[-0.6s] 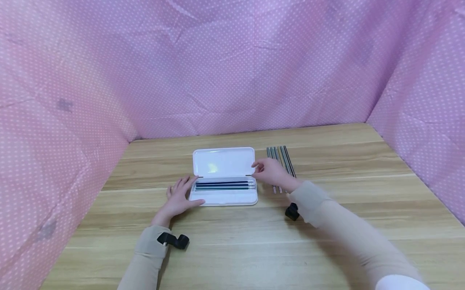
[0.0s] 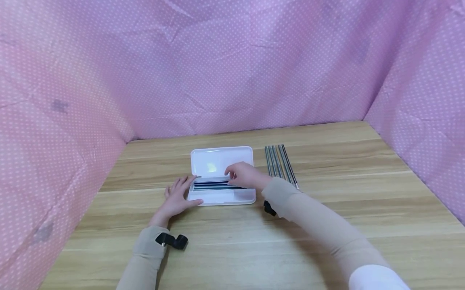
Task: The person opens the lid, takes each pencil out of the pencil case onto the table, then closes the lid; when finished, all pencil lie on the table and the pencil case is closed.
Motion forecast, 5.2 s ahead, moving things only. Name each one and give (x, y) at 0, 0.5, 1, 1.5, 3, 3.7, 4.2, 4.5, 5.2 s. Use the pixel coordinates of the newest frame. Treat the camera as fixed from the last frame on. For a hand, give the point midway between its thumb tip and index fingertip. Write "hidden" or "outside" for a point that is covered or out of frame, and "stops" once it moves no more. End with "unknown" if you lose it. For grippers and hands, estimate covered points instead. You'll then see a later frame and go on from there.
dark blue pencil: (222, 184) (222, 184) (222, 185) (222, 184) (248, 167) (283, 161) (296, 162) stops
right hand: (224, 181) (224, 186) (225, 188) (224, 189) (246, 168) (281, 161) (294, 164) stops

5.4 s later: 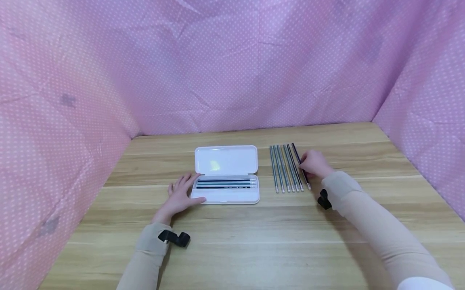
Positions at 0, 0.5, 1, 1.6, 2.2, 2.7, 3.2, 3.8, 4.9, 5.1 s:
right hand: (301, 167) (300, 167) (299, 167) (299, 164) (272, 156) (231, 170) (228, 184) (231, 186) (229, 184) (229, 183)

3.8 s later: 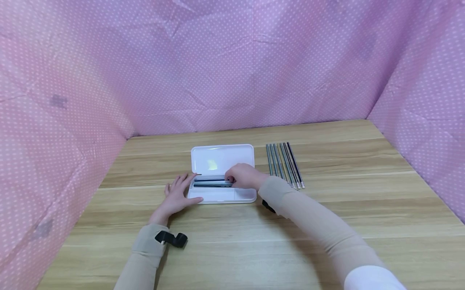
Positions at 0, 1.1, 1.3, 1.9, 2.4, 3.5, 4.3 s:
black pencil: (223, 186) (223, 180) (223, 179) (225, 163) (237, 153) (296, 154) (304, 164)
right hand: (228, 186) (226, 184) (226, 182) (227, 168) (237, 160) (294, 156) (303, 167)

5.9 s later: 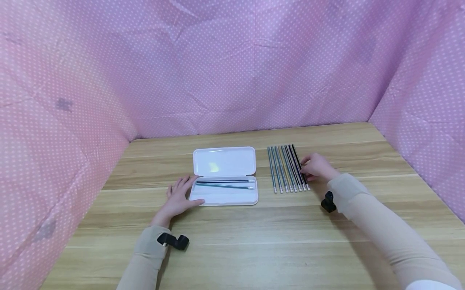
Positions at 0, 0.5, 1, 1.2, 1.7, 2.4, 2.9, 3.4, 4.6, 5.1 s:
teal pencil: (225, 187) (225, 187) (225, 187) (225, 187) (225, 187) (225, 187) (225, 187) (224, 186) (222, 179) (224, 163)
right hand: (302, 170) (302, 168) (295, 165) (287, 165) (255, 168) (233, 181) (233, 187) (233, 187) (231, 183) (231, 173)

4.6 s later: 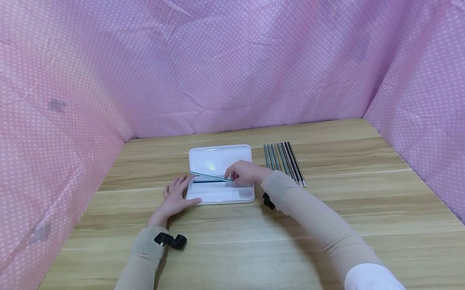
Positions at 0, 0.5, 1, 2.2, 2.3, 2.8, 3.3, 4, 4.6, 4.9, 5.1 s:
teal pencil: (219, 178) (220, 162) (237, 158) (299, 153) (302, 155) (307, 160) (303, 162) (300, 163) stops
right hand: (227, 182) (227, 172) (242, 167) (302, 161) (305, 162) (310, 166) (307, 170) (304, 169) (303, 170) (304, 168) (299, 167)

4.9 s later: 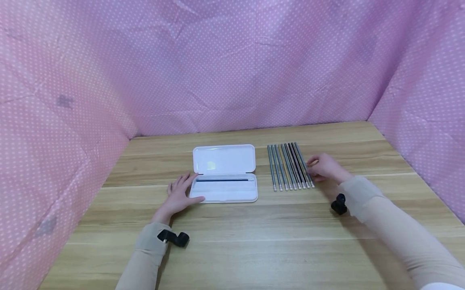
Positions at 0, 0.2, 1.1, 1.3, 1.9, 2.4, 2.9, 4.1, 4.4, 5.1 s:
blue and black striped pencil: (225, 180) (225, 180) (225, 180) (225, 180) (225, 180) (225, 180) (225, 180) (224, 184) (222, 181) (231, 165)
right hand: (307, 169) (303, 168) (263, 165) (251, 164) (226, 174) (226, 182) (227, 182) (229, 185) (227, 184) (234, 171)

